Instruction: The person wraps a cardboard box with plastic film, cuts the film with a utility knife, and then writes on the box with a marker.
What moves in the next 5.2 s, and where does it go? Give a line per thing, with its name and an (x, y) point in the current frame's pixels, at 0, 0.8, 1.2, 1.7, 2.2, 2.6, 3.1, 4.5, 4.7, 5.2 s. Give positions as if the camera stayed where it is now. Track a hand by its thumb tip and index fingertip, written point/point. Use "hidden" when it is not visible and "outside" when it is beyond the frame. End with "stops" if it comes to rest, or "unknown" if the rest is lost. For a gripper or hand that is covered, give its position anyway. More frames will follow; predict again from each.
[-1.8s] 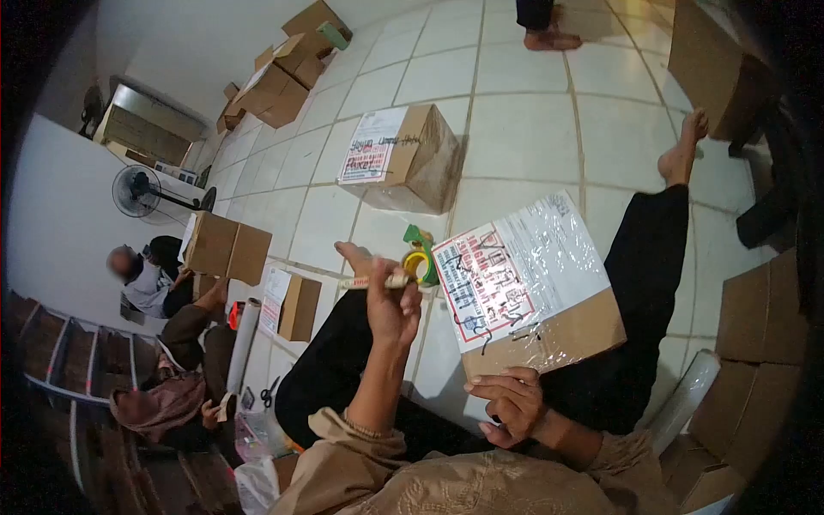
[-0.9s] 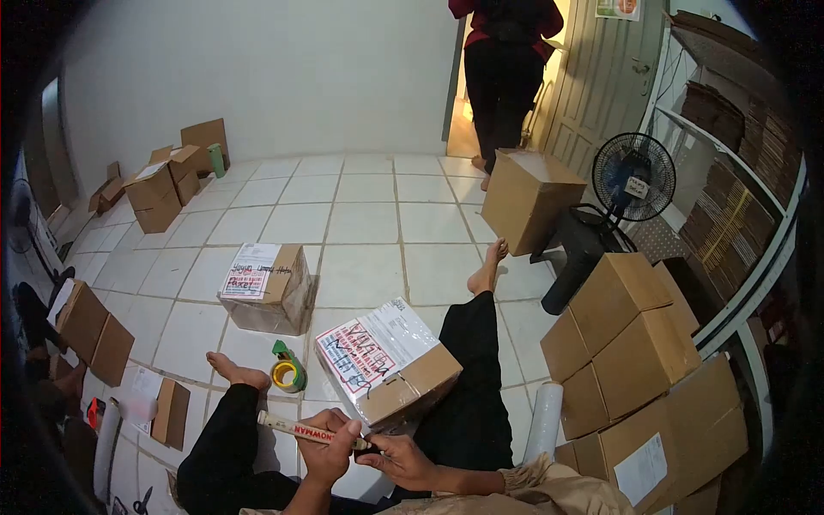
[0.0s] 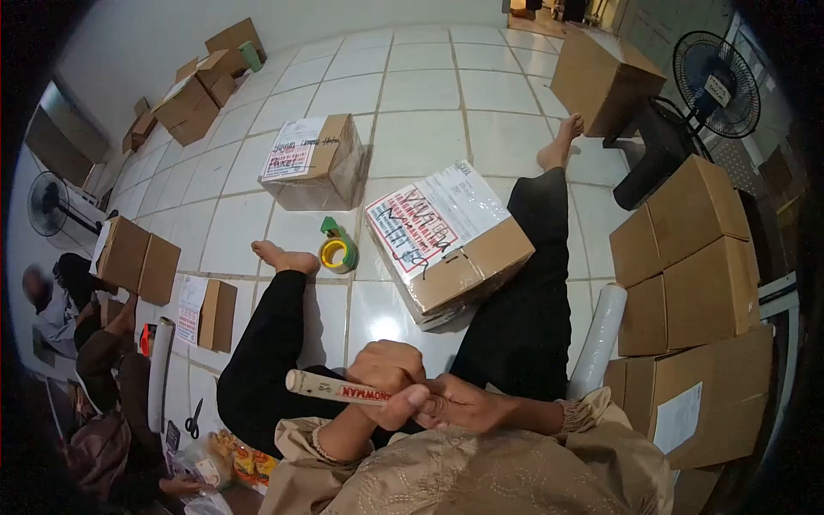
cream marker with black cap: (350, 391) (411, 342) (566, 239) (559, 136) (506, 61) (560, 142) (562, 237) (530, 201) (520, 206) (505, 206)
film-wrapped box marked 'Vivi Ninja': (448, 245) (448, 245) (447, 240) (459, 190) (450, 119) (444, 122) stops
green tape dispenser with yellow roll: (337, 248) (337, 248) (337, 248) (337, 248) (337, 248) (335, 236) (293, 199) hidden hidden hidden
left hand: (425, 379)/(401, 388) (454, 329)/(427, 341) (357, 207)/(371, 195) (368, 144)/(389, 153) (406, 104)/(399, 104) (363, 235)/(341, 241) (292, 224)/(278, 215) (279, 227)/(283, 223) (278, 228)/(272, 224) (293, 208)/(286, 193)
right hand: (416, 401)/(415, 416) (427, 370)/(432, 368) (546, 238)/(536, 228) (530, 147)/(529, 152) (488, 71)/(489, 80) (548, 150)/(545, 157) (545, 248)/(536, 253) (512, 216)/(520, 202) (502, 217)/(509, 210) (491, 213)/(497, 207)

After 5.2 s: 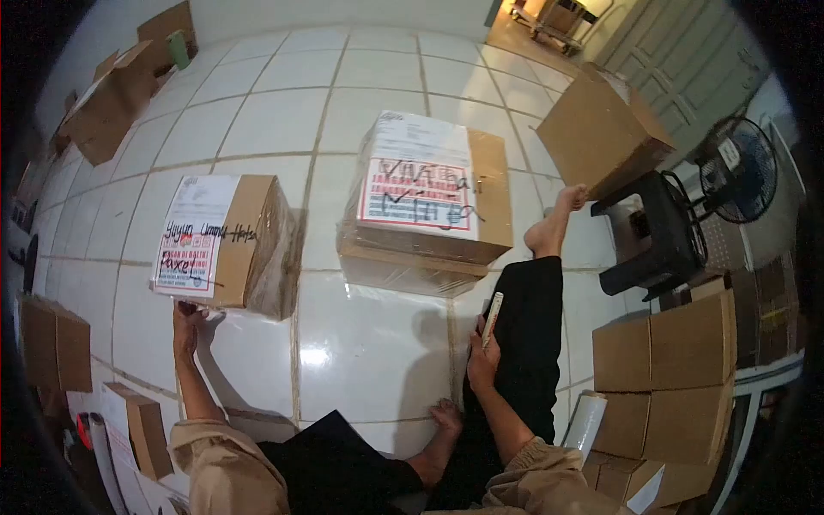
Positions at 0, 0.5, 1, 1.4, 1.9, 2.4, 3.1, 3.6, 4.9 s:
cream marker with black cap: (491, 322) (475, 320) (495, 302) (483, 280) (494, 277) (366, 323) (378, 328) (374, 456) (372, 426)
film-wrapped box marked 'Vivi Ninja': (425, 202) (425, 202) (425, 202) (427, 198) (437, 190) (429, 201) stops
film-wrapped box marked 'Yuyun Paxel': (224, 245) (241, 228) (263, 210) (268, 208) (268, 208) (266, 209) (273, 214) stops
left hand: (204, 314)/(193, 288) (231, 295)/(213, 279) (261, 284)/(223, 281) (380, 276)/(343, 255) (382, 300)/(350, 271) (256, 269)/(232, 246) (284, 339)/(247, 315) (299, 381)/(288, 362) (344, 385)/(344, 386)
right hand: (473, 334)/(478, 319) (460, 333)/(467, 317) (473, 305)/(497, 284) (460, 280)/(465, 271) (475, 272)/(491, 262) (379, 322)/(380, 289) (387, 338)/(382, 321) (405, 456)/(400, 449) (401, 445)/(399, 426)

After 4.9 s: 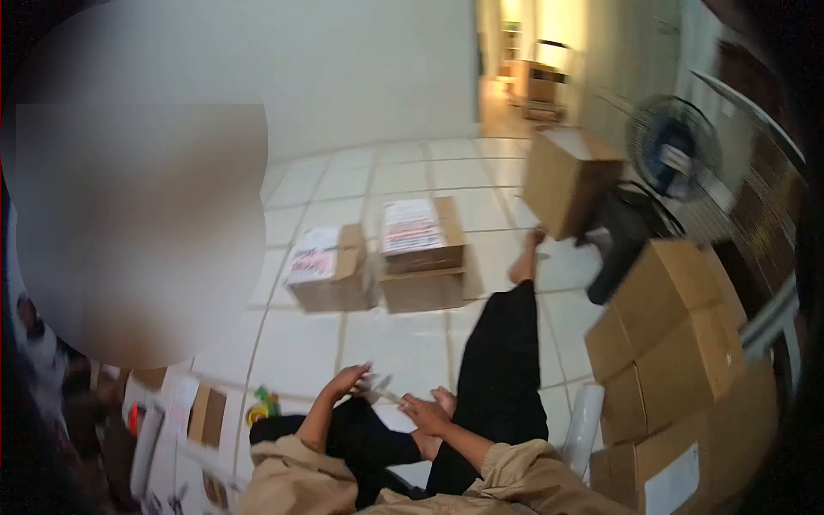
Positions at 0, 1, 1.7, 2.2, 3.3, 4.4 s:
cream marker with black cap: (384, 395) hidden hidden (236, 466) (243, 478) (243, 478)
small flat cardboard box with labels: (197, 412) (197, 412) (197, 412) (197, 412) (194, 398) (286, 345)
left hand: (367, 364)/(370, 375) (352, 387)/(352, 384) (348, 385)/(347, 384) (245, 476)/(240, 468) (224, 411)/(228, 417) (269, 352)/(269, 353)
right hand: (402, 409)/(403, 397) (399, 414)/(398, 387) (403, 417)/(397, 398) (404, 420)/(402, 413) (404, 418)/(402, 414) (403, 412)/(406, 406)

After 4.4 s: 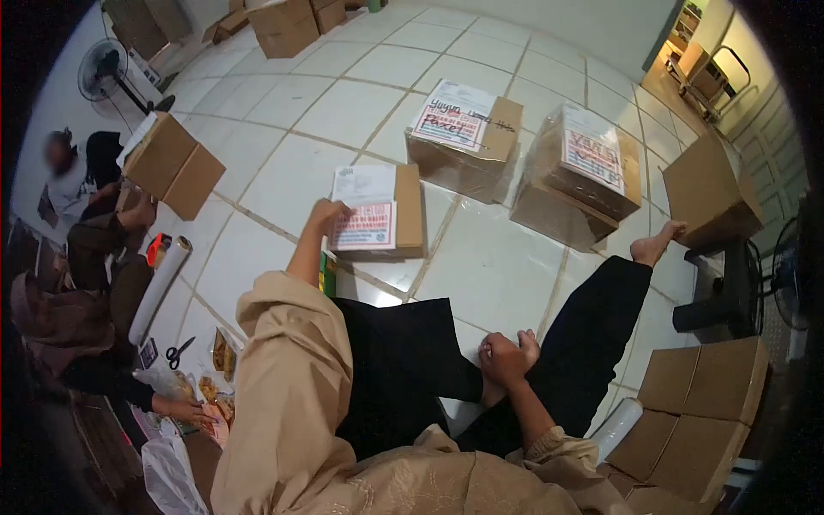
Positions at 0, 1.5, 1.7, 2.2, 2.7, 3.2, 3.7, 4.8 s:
small flat cardboard box with labels: (376, 210) (489, 281) stops
roll of clear plastic film: (615, 427) (658, 440) (678, 479) (461, 457) (462, 458) (481, 454) (484, 455) (474, 455)
left hand: (351, 211)/(349, 212) (518, 425)/(521, 394) (554, 491)/(580, 436) (380, 461)/(407, 426) (414, 469)/(422, 444) (413, 456)/(423, 452) (412, 458)/(416, 457) (434, 468)/(426, 466)
right hand: (488, 349)/(494, 343) (635, 452)/(673, 442) (675, 488)/(716, 449) (502, 493)/(506, 466) (565, 460)/(578, 440) (565, 458)/(569, 454) (573, 458)/(575, 459) (553, 462)/(562, 466)

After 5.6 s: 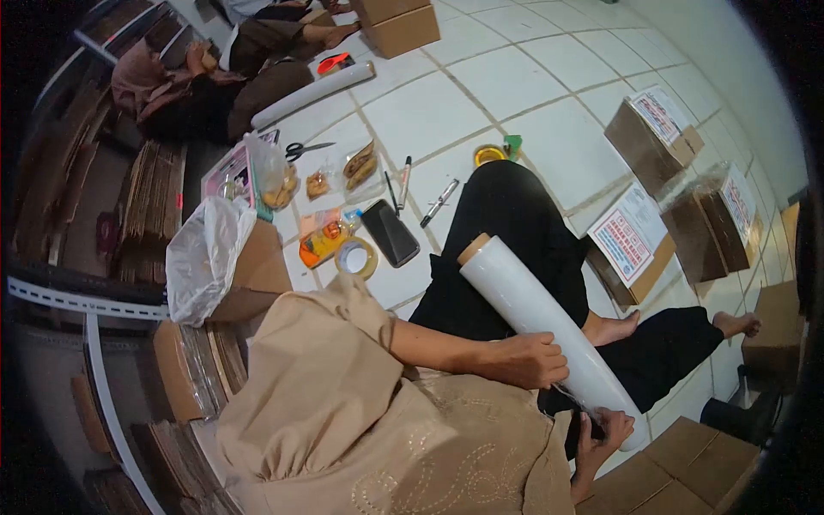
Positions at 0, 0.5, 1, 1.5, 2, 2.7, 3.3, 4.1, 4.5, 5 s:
roll of clear plastic film: (554, 340) (550, 337) (565, 343) (607, 340) (619, 322) (649, 309) (679, 282) (673, 253) (690, 257) (695, 272)
left hand: (548, 378)/(549, 372) (513, 329)/(510, 325) (513, 310)/(504, 293) (615, 244)/(610, 219) (627, 207)/(621, 188) (636, 142)/(627, 122) (614, 107)/(614, 103) (632, 177)/(633, 170) (599, 117)/(597, 109) (599, 94)/(604, 99)
right hand: (590, 414)/(597, 420) (601, 431)/(608, 433) (639, 431)/(642, 434) (710, 410)/(712, 416) (696, 363)/(707, 370) (715, 348)/(734, 343) (739, 340)/(746, 344) (743, 337)/(736, 353) (730, 331)/(745, 331) (731, 364)/(736, 356)

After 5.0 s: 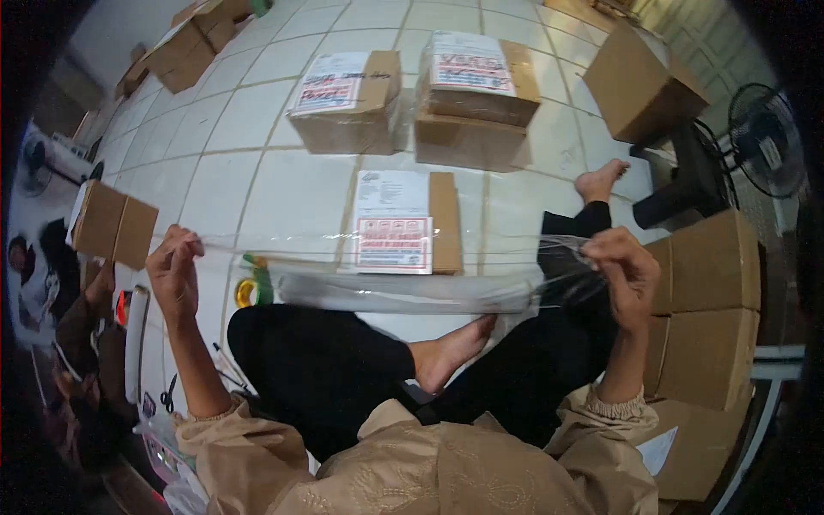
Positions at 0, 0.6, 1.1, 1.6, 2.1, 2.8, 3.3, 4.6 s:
roll of clear plastic film: (407, 292) (423, 298) (413, 293) (372, 262) (417, 271) (400, 276) (402, 292) (412, 290)
left hand: (184, 246)/(196, 235) (186, 236)/(198, 231) (183, 241)/(195, 238) (152, 245)/(166, 243) (230, 116)/(237, 124) (333, 150)/(308, 127) (348, 173)/(335, 167) (396, 160)/(387, 185)
right hand: (597, 261)/(593, 253) (591, 255)/(592, 251) (651, 246)/(652, 243) (696, 250)/(694, 247) (595, 108)/(580, 100) (485, 142)/(503, 113) (473, 169)/(484, 144) (435, 163)/(434, 184)

